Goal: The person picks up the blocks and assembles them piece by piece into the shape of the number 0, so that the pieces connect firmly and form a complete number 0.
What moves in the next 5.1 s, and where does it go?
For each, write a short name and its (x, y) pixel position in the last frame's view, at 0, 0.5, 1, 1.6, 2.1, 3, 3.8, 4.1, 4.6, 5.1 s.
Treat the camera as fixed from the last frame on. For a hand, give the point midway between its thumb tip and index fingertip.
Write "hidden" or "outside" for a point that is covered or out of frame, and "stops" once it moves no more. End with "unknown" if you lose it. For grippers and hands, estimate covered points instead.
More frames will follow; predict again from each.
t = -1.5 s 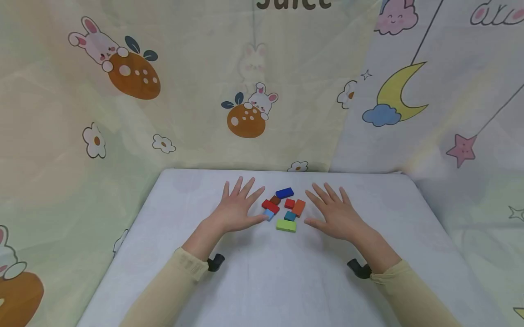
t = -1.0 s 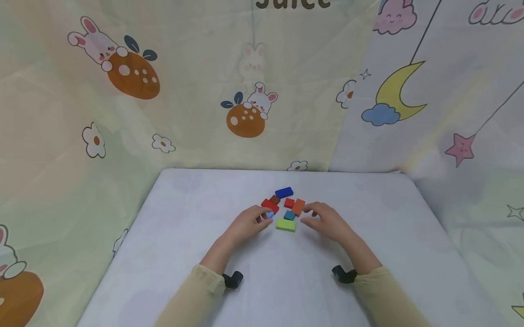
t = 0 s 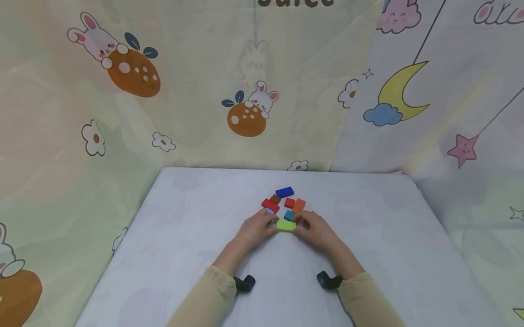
lime green rectangular block: (286, 225) (283, 236) stops
teal square block: (289, 215) (289, 215) (289, 215) (289, 215) (292, 217) (298, 229) stops
left hand: (281, 227) (279, 238) (278, 240) (279, 240) (278, 240) (279, 240) (279, 239) (272, 223) (269, 217) (268, 217)
right hand: (294, 228) (292, 238) (295, 228) (292, 216) (295, 218) (300, 232) stops

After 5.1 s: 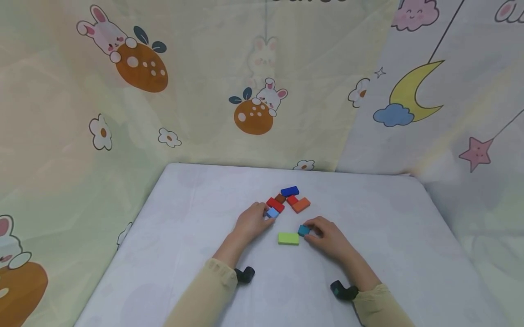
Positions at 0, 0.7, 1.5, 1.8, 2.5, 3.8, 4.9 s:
light blue square block: (272, 213) (272, 228) stops
left hand: (273, 217) (272, 232) stops
right hand: (305, 233) (305, 233) (306, 232) (305, 233) (308, 212) (304, 211) (304, 215)

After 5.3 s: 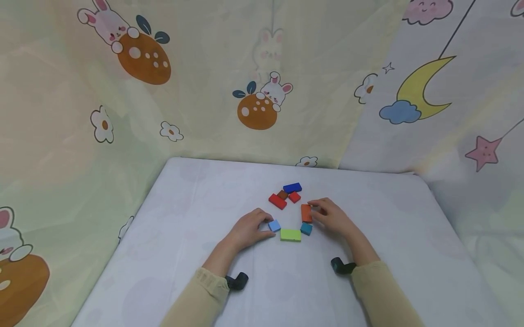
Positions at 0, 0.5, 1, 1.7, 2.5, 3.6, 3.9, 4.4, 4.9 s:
red rectangular block: (278, 202) (278, 202) (278, 202) (278, 201) (276, 201) (272, 210) stops
left hand: (276, 229) (277, 227) (274, 221) (277, 202) (277, 204) (274, 212) (274, 212) (271, 209) (275, 218)

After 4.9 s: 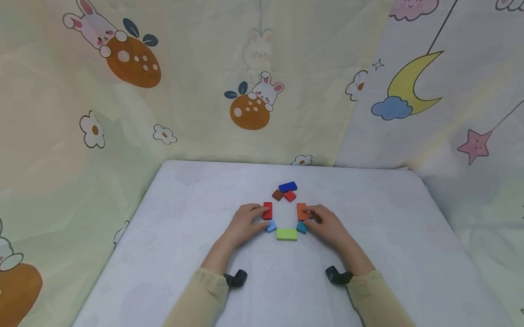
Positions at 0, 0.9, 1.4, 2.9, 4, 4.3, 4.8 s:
right hand: (305, 217) (308, 200) (294, 194) (298, 196) (306, 198) (307, 203) (306, 207)

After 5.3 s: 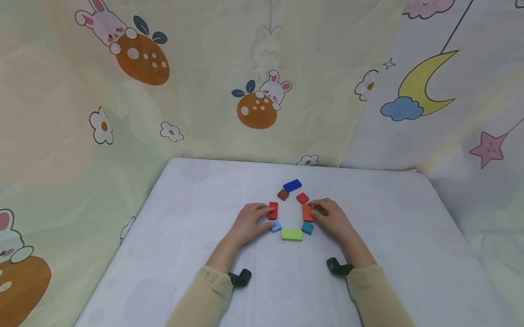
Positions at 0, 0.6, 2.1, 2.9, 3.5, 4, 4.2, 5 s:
left hand: (276, 217) (275, 200) (281, 195) (278, 194) (278, 196) (278, 198) (277, 200) (278, 204)

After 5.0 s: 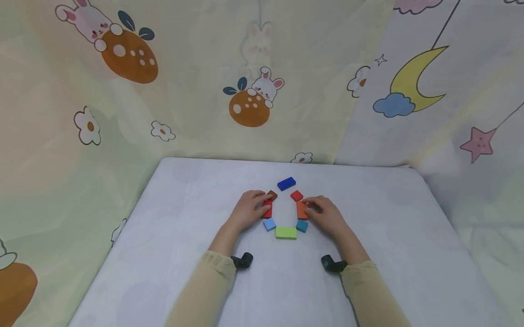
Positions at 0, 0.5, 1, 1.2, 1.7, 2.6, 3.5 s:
right hand: (306, 206) (308, 193) (297, 181) (293, 182) (292, 182) (286, 189) (287, 189)

